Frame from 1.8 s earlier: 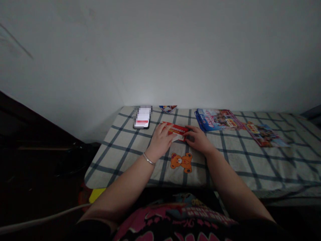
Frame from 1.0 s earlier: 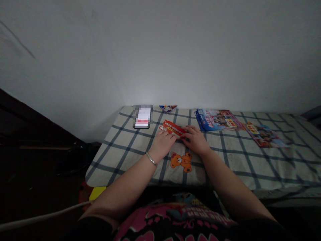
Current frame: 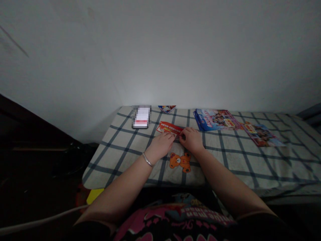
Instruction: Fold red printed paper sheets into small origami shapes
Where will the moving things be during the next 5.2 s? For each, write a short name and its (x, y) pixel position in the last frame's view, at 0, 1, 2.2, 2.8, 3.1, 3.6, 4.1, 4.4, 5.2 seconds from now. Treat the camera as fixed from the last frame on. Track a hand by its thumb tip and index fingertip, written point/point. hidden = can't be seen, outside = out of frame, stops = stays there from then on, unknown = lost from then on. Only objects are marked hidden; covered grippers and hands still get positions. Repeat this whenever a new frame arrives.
red printed paper sheet: (172, 129) (172, 129) (172, 129) (172, 129) (172, 132) (174, 134) (176, 135) (175, 136) (173, 137)
left hand: (172, 143)/(175, 138) (177, 146)/(179, 138) (174, 143)/(177, 140) (175, 144)/(178, 138) (175, 144)/(177, 140) (172, 143)/(176, 140) (172, 141)/(176, 134) (172, 141)/(175, 135) (170, 139)/(169, 133)
right hand: (181, 136)/(181, 137) (184, 134)/(184, 128) (186, 134)/(184, 128) (181, 135)/(181, 129) (181, 135)/(179, 133) (180, 137)/(178, 135) (180, 140)/(178, 136) (179, 137)/(178, 135) (179, 138)/(176, 134)

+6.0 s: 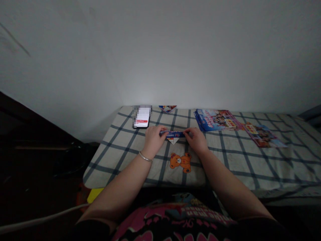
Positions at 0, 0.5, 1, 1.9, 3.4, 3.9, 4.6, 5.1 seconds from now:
left hand: (167, 132)/(166, 130) (166, 131)/(167, 131) (168, 138)/(170, 138) (166, 136)/(172, 136) (169, 138)/(175, 140) (170, 138)/(173, 137) (171, 135)/(174, 139) (173, 142)/(174, 138)
right hand: (184, 132)/(183, 133) (190, 131)/(188, 131) (189, 138)/(188, 137) (178, 142)/(176, 135) (181, 142)/(179, 139) (180, 140)/(179, 141) (177, 140)/(177, 138) (179, 139)/(180, 138)

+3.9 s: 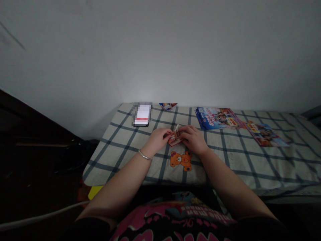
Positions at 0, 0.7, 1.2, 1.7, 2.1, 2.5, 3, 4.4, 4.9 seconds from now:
red printed paper sheet: (175, 137) (173, 137) (176, 132) (179, 135) (177, 135) (177, 133) (176, 133) (179, 130) (179, 130)
left hand: (171, 136)/(173, 135) (172, 133)/(174, 137) (173, 141)/(175, 136) (172, 141)/(173, 139) (172, 144)/(171, 141) (172, 140)/(170, 137) (173, 137)/(169, 135) (174, 141)/(179, 138) (172, 140)/(176, 138)
right hand: (181, 138)/(179, 140) (177, 138)/(178, 136) (180, 137)/(181, 136) (183, 144)/(185, 142) (183, 144)/(185, 143) (179, 137)/(180, 138) (178, 135)/(179, 136) (180, 133)/(181, 132) (180, 133)/(182, 132)

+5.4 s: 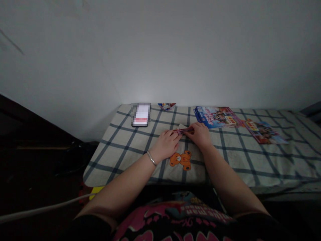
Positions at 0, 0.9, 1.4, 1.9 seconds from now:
left hand: (179, 144)/(182, 136) (177, 141)/(180, 137) (173, 139)/(174, 138) (173, 137)/(174, 135)
right hand: (186, 132)/(189, 131) (194, 131)/(194, 129) (192, 130)/(192, 128) (184, 133)/(184, 129)

